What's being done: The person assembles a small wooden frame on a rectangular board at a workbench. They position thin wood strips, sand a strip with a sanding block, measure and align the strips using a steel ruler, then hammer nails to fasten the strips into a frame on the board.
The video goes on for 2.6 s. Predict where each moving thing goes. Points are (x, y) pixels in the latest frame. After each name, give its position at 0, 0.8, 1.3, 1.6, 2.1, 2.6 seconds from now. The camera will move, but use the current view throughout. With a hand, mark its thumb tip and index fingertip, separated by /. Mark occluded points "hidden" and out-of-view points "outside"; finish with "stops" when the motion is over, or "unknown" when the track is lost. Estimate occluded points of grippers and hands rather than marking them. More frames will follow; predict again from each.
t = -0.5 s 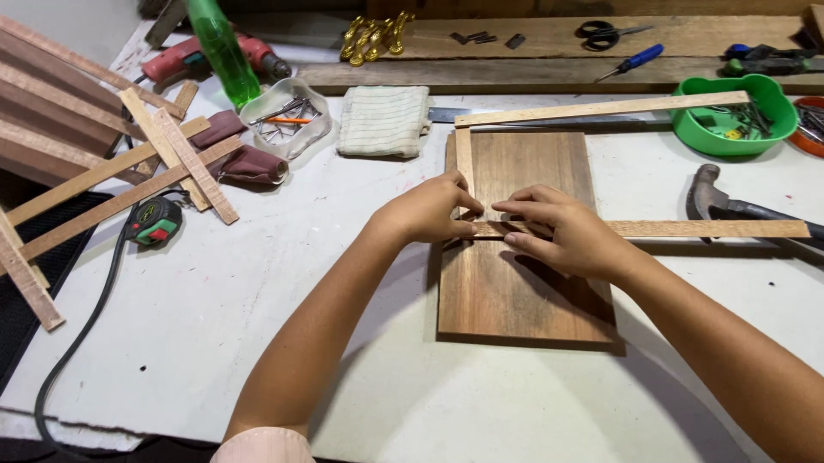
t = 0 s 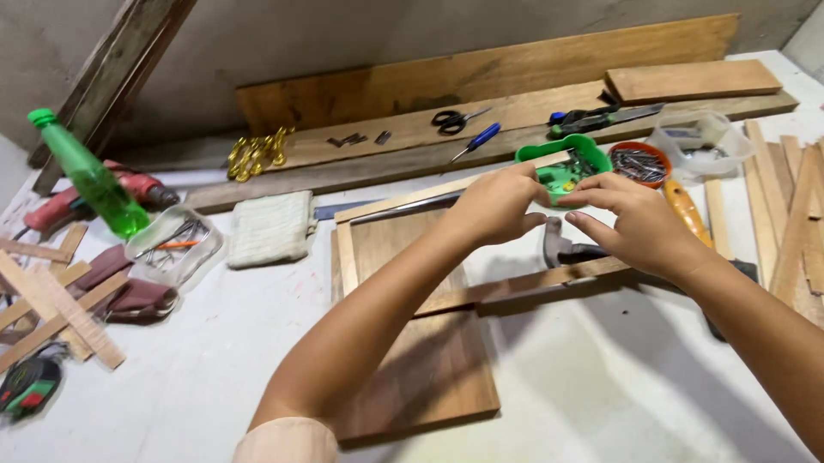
small metal nail: hidden hidden hidden (654, 139) (621, 185) (568, 234)
left hand: (540, 224)/(547, 207) (627, 160)/(628, 156) (627, 155)/(626, 155) (639, 150)/(635, 153) (621, 191)/(610, 180) (565, 236)/(558, 225)
right hand: (572, 222)/(564, 202) (660, 166)/(645, 159) (656, 167)/(647, 160) (657, 160)/(644, 154) (622, 189)/(614, 184) (573, 258)/(569, 237)

